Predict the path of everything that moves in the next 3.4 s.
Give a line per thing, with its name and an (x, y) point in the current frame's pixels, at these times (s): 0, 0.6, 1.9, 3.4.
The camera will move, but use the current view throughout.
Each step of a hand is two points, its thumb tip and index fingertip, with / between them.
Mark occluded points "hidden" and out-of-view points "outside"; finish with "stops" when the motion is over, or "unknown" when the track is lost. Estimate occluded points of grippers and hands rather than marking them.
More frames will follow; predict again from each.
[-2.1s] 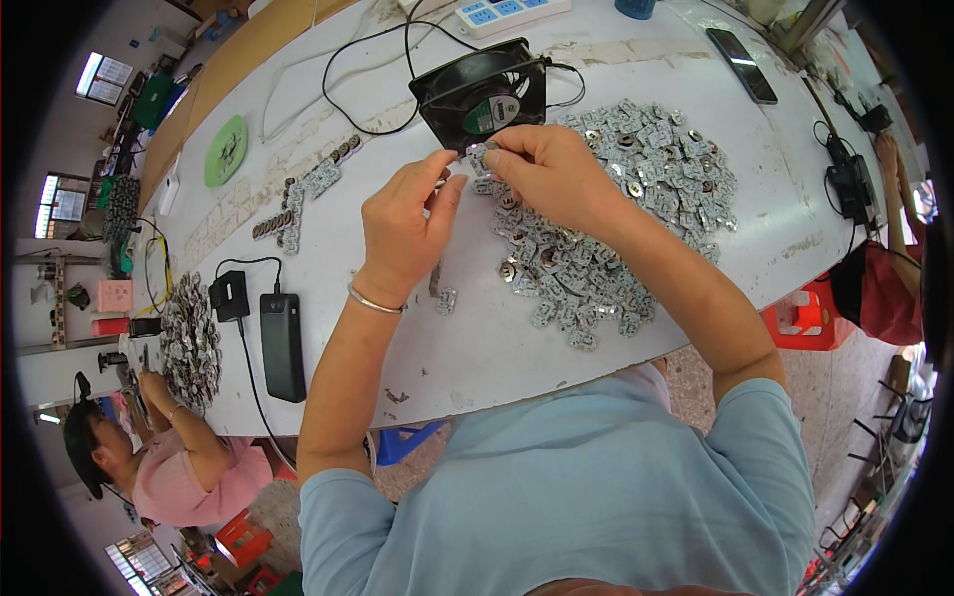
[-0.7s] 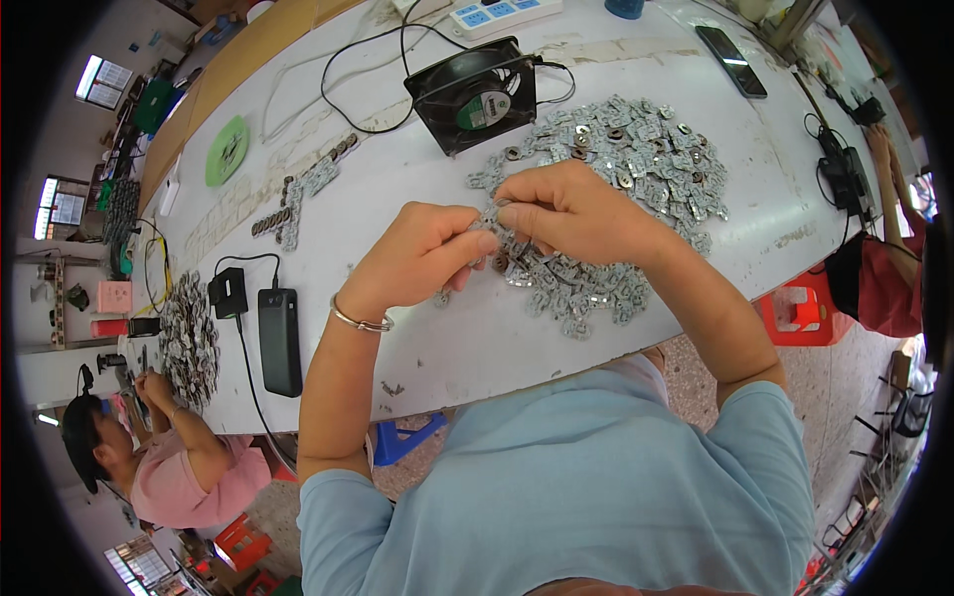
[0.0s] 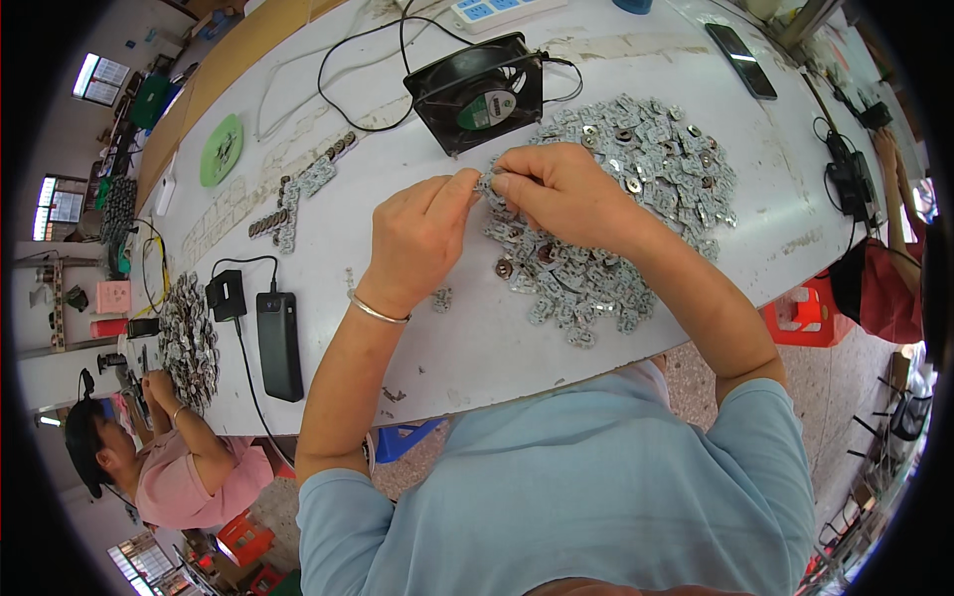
small LED circuit board strip: (486, 183) (481, 182) (500, 218) (489, 158)
left hand: (466, 192)/(474, 167) (476, 201)/(470, 186) (489, 222)/(488, 245) (472, 183)/(467, 163)
right hand: (500, 184)/(511, 200) (494, 176)/(499, 184) (512, 213)/(533, 234) (505, 158)/(515, 176)

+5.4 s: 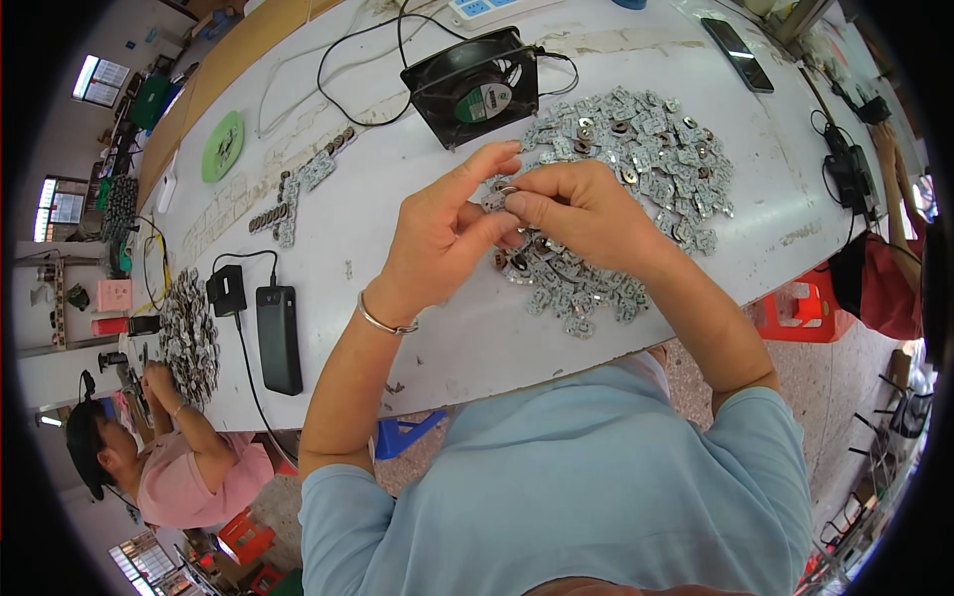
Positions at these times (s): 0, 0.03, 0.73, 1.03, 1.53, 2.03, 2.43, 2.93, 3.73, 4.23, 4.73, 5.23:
small LED circuit board strip: (496, 201) (498, 198) (496, 171) (496, 170) hidden hidden hidden hidden hidden hidden hidden hidden
circuit board panel with coin cells: (267, 219) (267, 219) (267, 219) (267, 219) (267, 219) (288, 209) (300, 201) (368, 220) (501, 261) (503, 276) (502, 209) (473, 173)
left hand: (498, 222)/(507, 148) (499, 222)/(504, 148) (475, 186)/(485, 160) (491, 188)/(481, 169) (498, 218)/(497, 214) (283, 220)/(281, 202) (322, 203)/(308, 203) (458, 255)/(451, 255) (495, 279)/(489, 279) (500, 295)/(492, 303) (478, 222)/(487, 186) (454, 183)/(458, 158)
right hand: (514, 200)/(517, 218) (514, 200)/(517, 218) (509, 175)/(519, 200) (508, 161)/(512, 183) (599, 170)/(592, 160) (617, 174)/(611, 166) (568, 206)/(555, 210) (518, 234)/(520, 258) (528, 260)/(532, 262) (520, 267)/(522, 286) (520, 199)/(531, 225) (482, 168)/(489, 191)

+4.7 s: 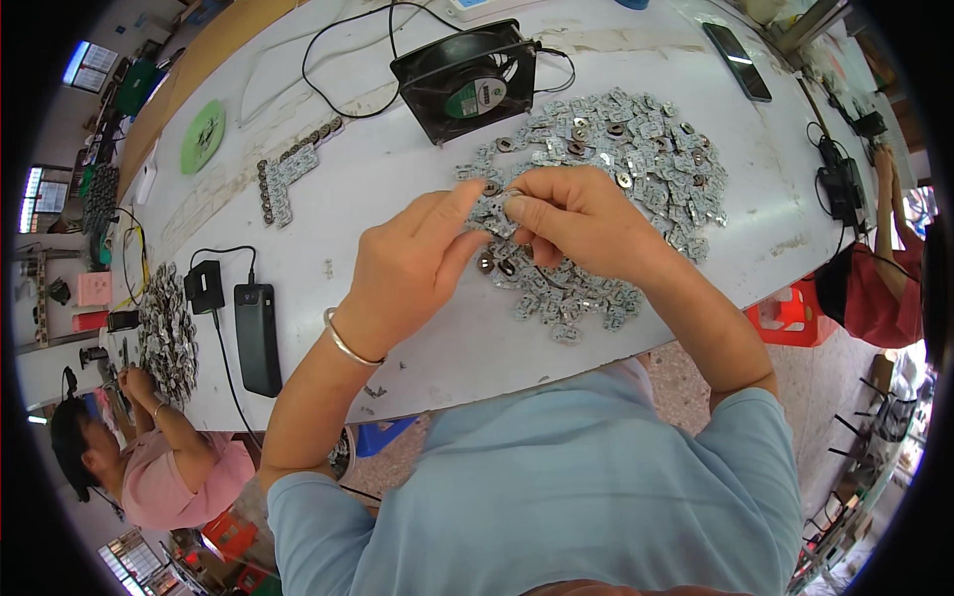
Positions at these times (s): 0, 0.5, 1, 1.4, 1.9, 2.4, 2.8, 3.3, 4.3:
circuit board panel with coin cells: (490, 215) (460, 174) (464, 173) (485, 225) (482, 226) (478, 227) (496, 210) (483, 186) hidden
left hand: (463, 226)/(475, 189) (439, 183)/(445, 157) (455, 189)/(449, 170) (495, 230)/(499, 177) (500, 238)/(524, 136) (488, 247)/(461, 273) (480, 224)/(484, 214) (465, 195)/(470, 175) (512, 241)/(518, 167)
right hand: (509, 204)/(519, 231) (470, 169)/(475, 193) (473, 162)/(481, 188) (542, 192)/(537, 190) (491, 225)/(496, 236) (499, 220)/(513, 235) (507, 211)/(511, 234) (498, 187)/(509, 211) (540, 206)/(542, 212)

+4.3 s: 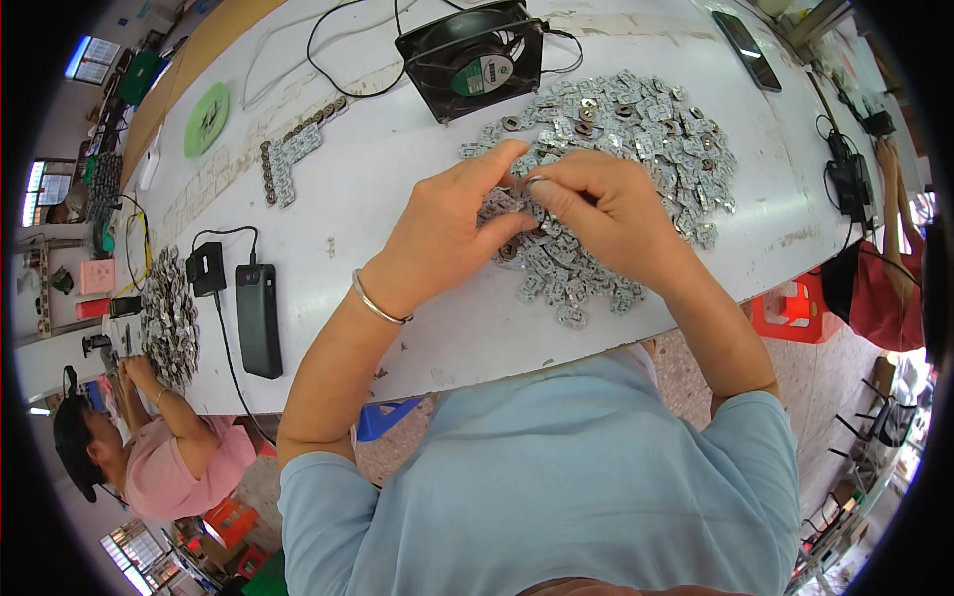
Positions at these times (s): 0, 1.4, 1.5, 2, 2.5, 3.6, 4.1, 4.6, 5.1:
circuit board panel with coin cells: hidden (502, 165) (503, 165) (497, 145) (493, 138) hidden (506, 171) (501, 149) (483, 120)
left hand: (520, 219)/(526, 144) (487, 181)/(491, 147) (490, 187)/(495, 152) (470, 161)/(487, 129) (480, 153)/(480, 135) (520, 220)/(522, 163) (465, 167)/(486, 169) (477, 168)/(488, 134) (468, 138)/(464, 118)
right hand: (549, 184)/(550, 190) (528, 164)/(540, 191) (521, 162)/(530, 185) (510, 150)/(524, 177) (505, 126)/(508, 151) (525, 206)/(537, 217) (523, 179)/(537, 205) (514, 154)/(523, 173) (500, 117)/(504, 132)

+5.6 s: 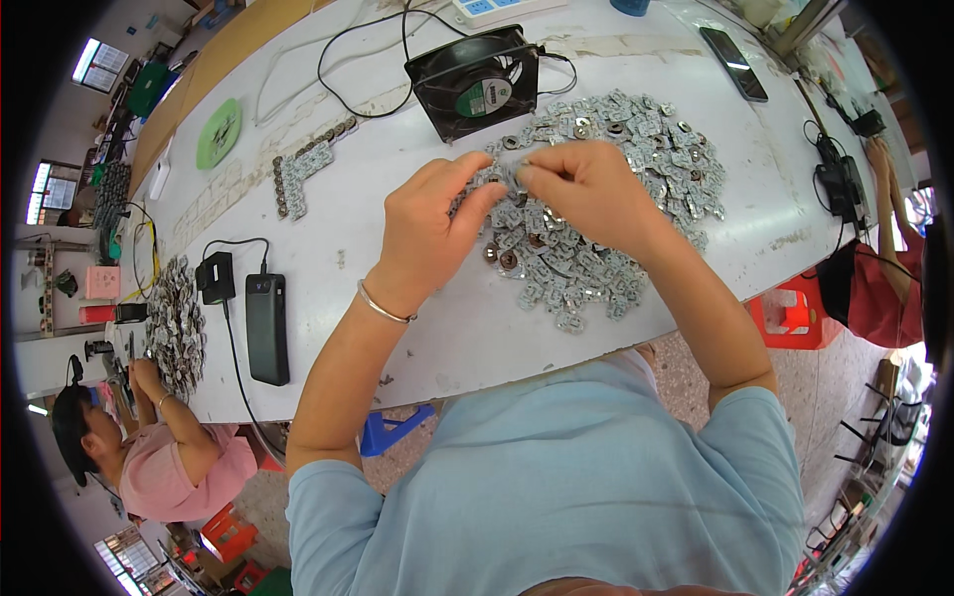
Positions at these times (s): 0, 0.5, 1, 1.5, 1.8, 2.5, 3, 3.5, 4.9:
circuit board panel with coin cells: (491, 166) (498, 198) (505, 231) (502, 215) (505, 198) (501, 173) (491, 152) hidden (505, 201)
left hand: (490, 185)/(488, 165) (485, 223)/(519, 157) (471, 243)/(520, 157) (476, 227)/(526, 158) (498, 207)/(509, 173) (486, 182)/(492, 156) (468, 156)/(474, 131) (497, 186)/(490, 172) (489, 215)/(498, 183)
right hand: (528, 178)/(535, 190) (537, 200)/(536, 203) (521, 220)/(528, 225) (514, 215)/(527, 231) (524, 200)/(540, 220) (517, 167)/(531, 190) (503, 150)/(516, 172) (517, 166)/(531, 190) (522, 199)/(523, 220)

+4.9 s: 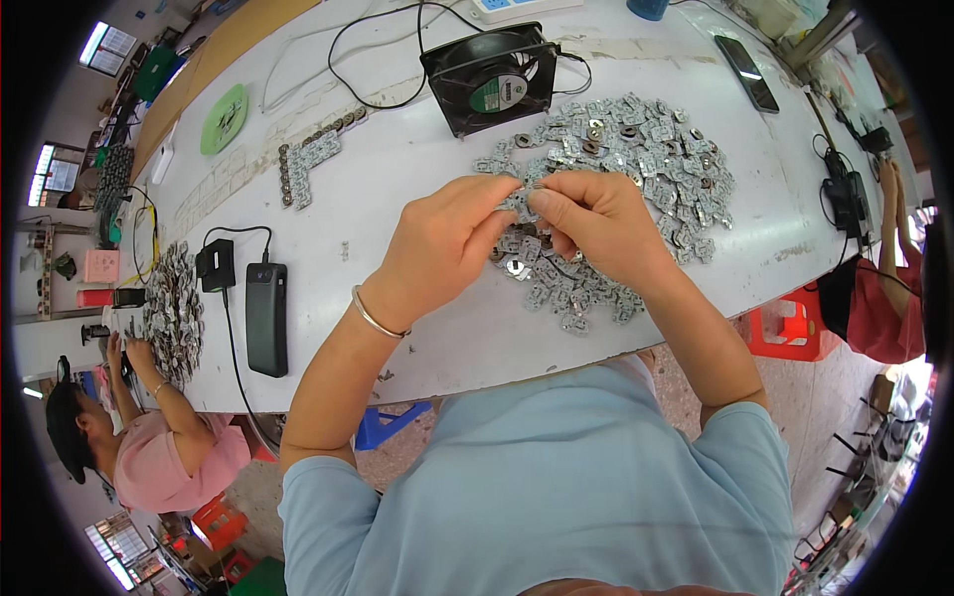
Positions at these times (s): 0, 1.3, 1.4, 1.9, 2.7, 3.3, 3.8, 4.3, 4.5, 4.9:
circuit board panel with coin cells: (519, 201) (579, 201) (575, 203) hidden hidden hidden hidden hidden hidden hidden
circuit board panel with coin cells: (320, 149) (320, 149) (320, 149) (320, 149) (395, 185) (508, 240) (518, 249) stops
left hand: (501, 215)/(513, 182) (567, 220)/(563, 208) (568, 216)/(563, 204) (440, 171)/(436, 160) (374, 174)/(395, 155) (483, 233)/(491, 206) (491, 241)/(505, 211) (502, 248)/(515, 216) (491, 242)/(510, 218) (492, 242)/(512, 224)
right hand: (536, 199)/(535, 221) (599, 206)/(595, 197) (587, 211)/(581, 202) (668, 185)/(655, 180) (593, 224)/(582, 218) (543, 171)/(528, 189) (537, 170)/(525, 184) (531, 173)/(523, 189) stops

